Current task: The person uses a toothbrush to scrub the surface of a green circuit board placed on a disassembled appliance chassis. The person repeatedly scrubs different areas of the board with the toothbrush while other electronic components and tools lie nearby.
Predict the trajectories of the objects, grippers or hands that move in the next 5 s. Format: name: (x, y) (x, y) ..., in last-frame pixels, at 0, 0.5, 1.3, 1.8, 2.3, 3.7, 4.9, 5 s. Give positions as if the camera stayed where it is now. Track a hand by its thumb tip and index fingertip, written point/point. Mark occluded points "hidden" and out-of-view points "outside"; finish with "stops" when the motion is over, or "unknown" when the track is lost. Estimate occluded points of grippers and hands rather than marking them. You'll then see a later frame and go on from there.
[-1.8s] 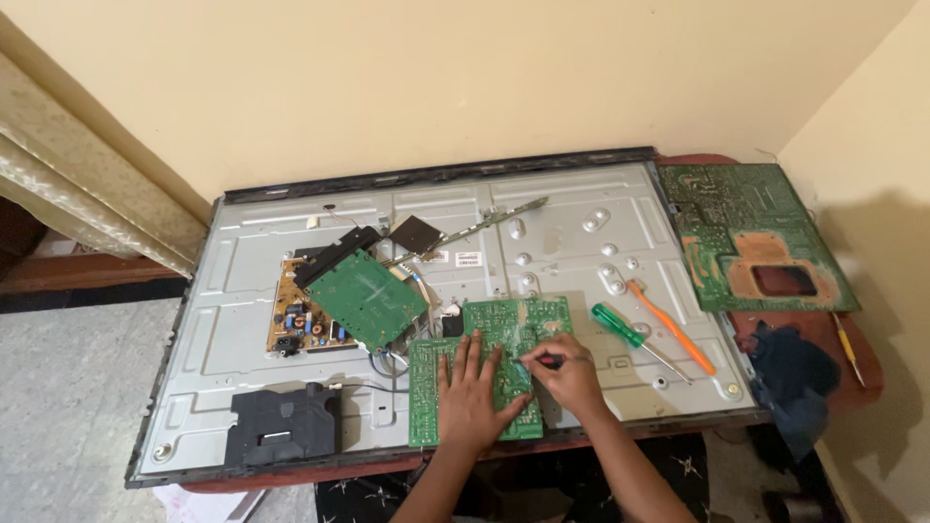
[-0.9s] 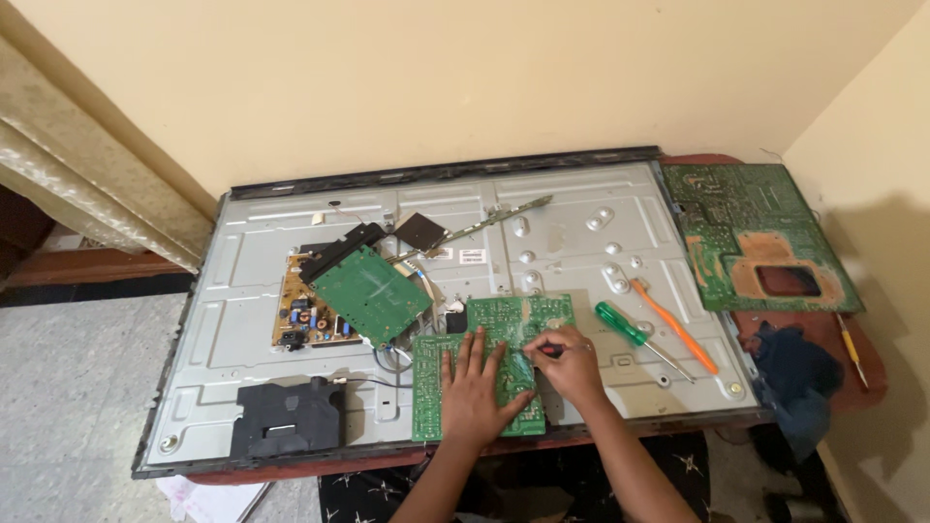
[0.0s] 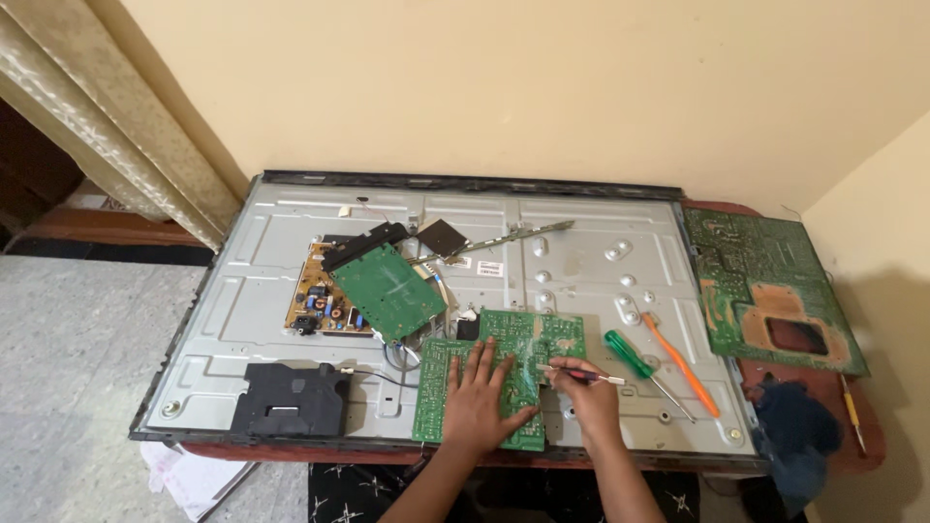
small red and black scraper tool: (584, 375) (581, 370) (534, 410) (535, 421) (537, 409) (534, 420) stops
right hand: (555, 374)/(551, 362) (559, 372)/(556, 368) (528, 405)/(527, 399) (529, 410)/(525, 401) (535, 405)/(528, 393) (529, 407)/(526, 395) stops

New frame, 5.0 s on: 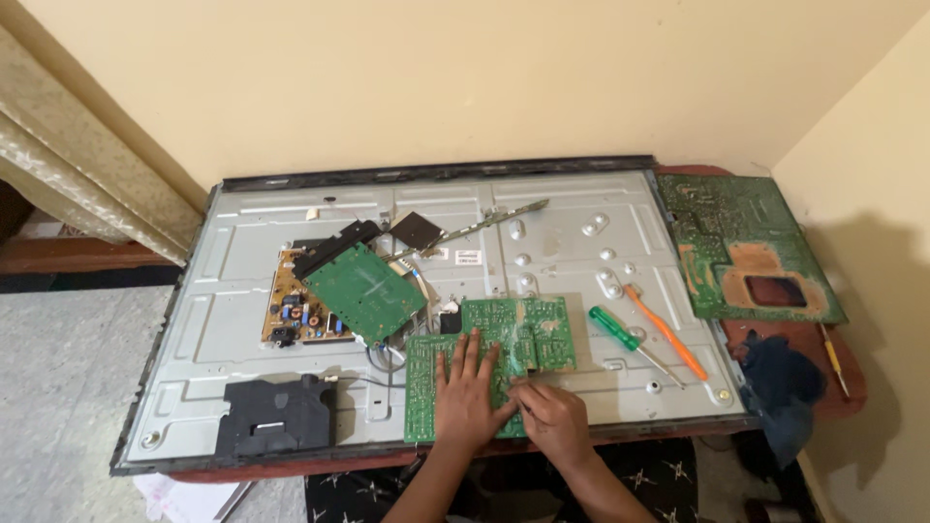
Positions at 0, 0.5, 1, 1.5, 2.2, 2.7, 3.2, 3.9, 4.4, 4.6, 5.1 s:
small red and black scraper tool: (525, 407) (571, 368) (559, 378) hidden hidden hidden hidden hidden (567, 369) (569, 377) (542, 417)
right hand: (521, 394)/(515, 387) (559, 357)/(549, 360) (559, 388)/(556, 363) (543, 408)/(516, 383) (530, 400)/(518, 377) (527, 399)/(515, 374) (530, 400)/(516, 373) (533, 393)/(518, 366) (555, 372)/(547, 357) (554, 382)/(548, 368) (541, 404)/(532, 397)

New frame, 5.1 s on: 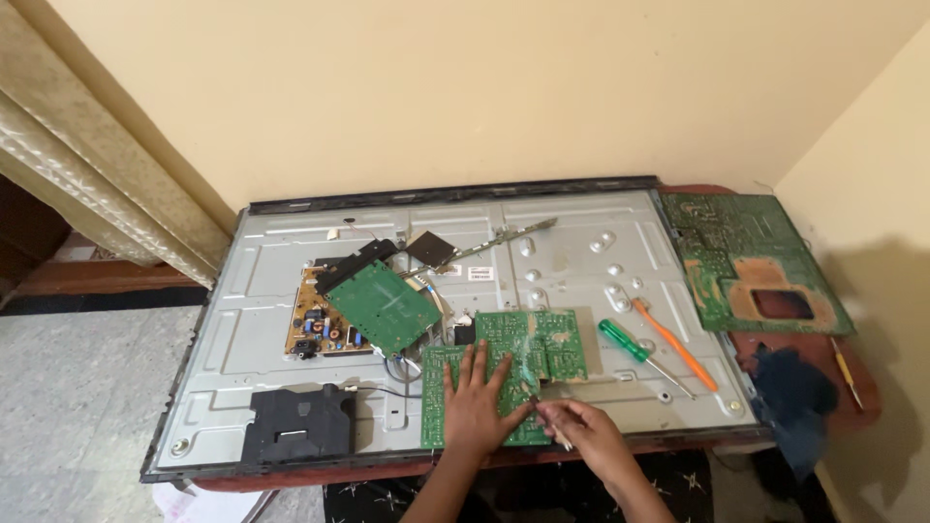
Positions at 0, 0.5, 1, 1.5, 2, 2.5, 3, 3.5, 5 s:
orange toothbrush: (676, 346) (676, 346) (676, 346) (676, 346) (676, 346) (676, 346) (676, 346) (676, 346) (652, 347)
small red and black scraper tool: (551, 424) (536, 399) hidden hidden hidden hidden hidden hidden hidden
right hand: (550, 411)/(541, 405) (561, 417)/(534, 390) (544, 406)/(530, 391) (555, 409)/(534, 394) (548, 425)/(537, 397) (550, 410)/(535, 397) (544, 410)/(527, 387) (550, 419)/(530, 389) (659, 357)/(653, 350)

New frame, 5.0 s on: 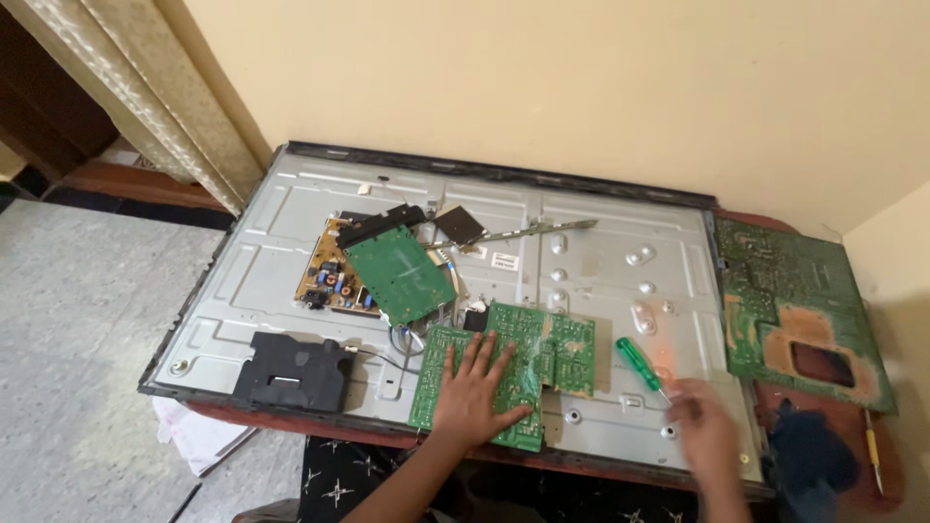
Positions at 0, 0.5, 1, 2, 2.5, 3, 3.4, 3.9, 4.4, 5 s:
orange toothbrush: (670, 385) (552, 419) (623, 364) (607, 355) (584, 375) (699, 384) (715, 388) (686, 391) stops
small red and black scraper tool: hidden hidden hidden hidden hidden hidden hidden hidden (565, 403) (566, 423)
right hand: (675, 397)/(670, 387) (599, 433)/(593, 420) (616, 402)/(618, 394) (603, 389)/(601, 372) (594, 394)/(587, 377) (701, 416)/(715, 401) (726, 409)/(731, 404) (664, 401)/(655, 398) (546, 393)/(546, 384) (548, 419)/(549, 394)

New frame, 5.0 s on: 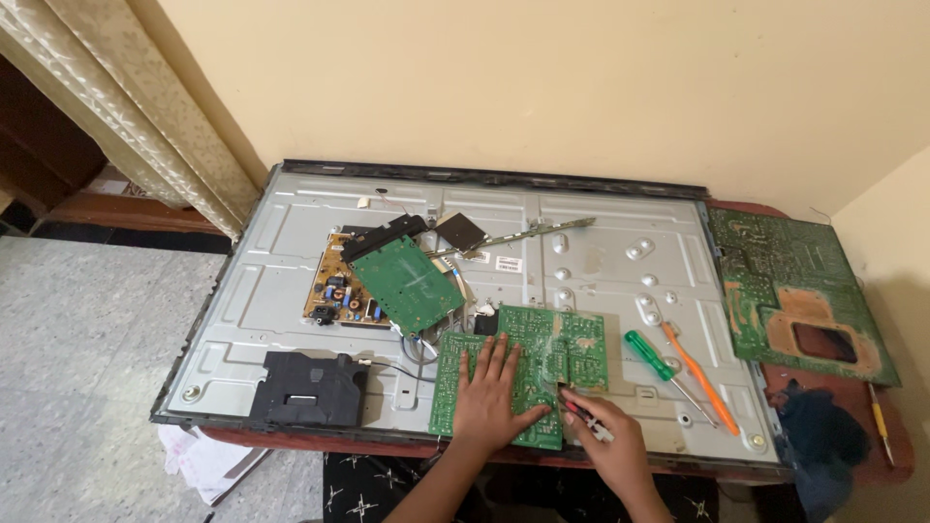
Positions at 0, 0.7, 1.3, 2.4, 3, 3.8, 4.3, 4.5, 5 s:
small red and black scraper tool: (586, 417) (565, 398) hidden hidden hidden hidden hidden hidden hidden
right hand: (568, 415)/(566, 390) (573, 410)/(565, 382) (557, 403)/(546, 400) (560, 404)/(546, 388) (552, 406)/(541, 373) (576, 412)/(554, 396) (575, 418)/(554, 400) (574, 414)/(553, 394) (562, 403)/(544, 377)

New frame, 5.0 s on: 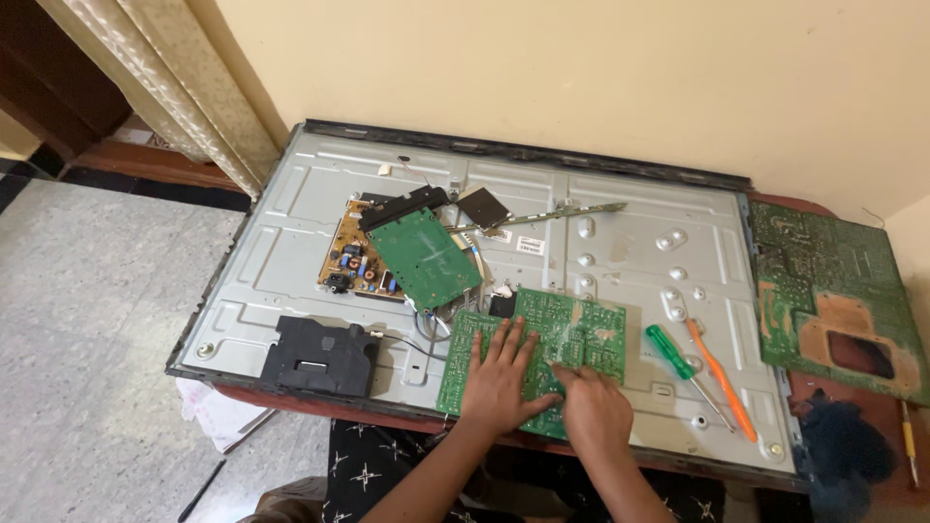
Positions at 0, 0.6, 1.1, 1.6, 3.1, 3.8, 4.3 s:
small red and black scraper tool: hidden hidden hidden hidden hidden (607, 335) (593, 349)
right hand: (573, 397)/(556, 369) (565, 395)/(553, 368) (571, 394)/(557, 370) (584, 399)/(563, 375) (574, 394)/(556, 364) (604, 340)/(592, 331) (568, 348)/(564, 336)

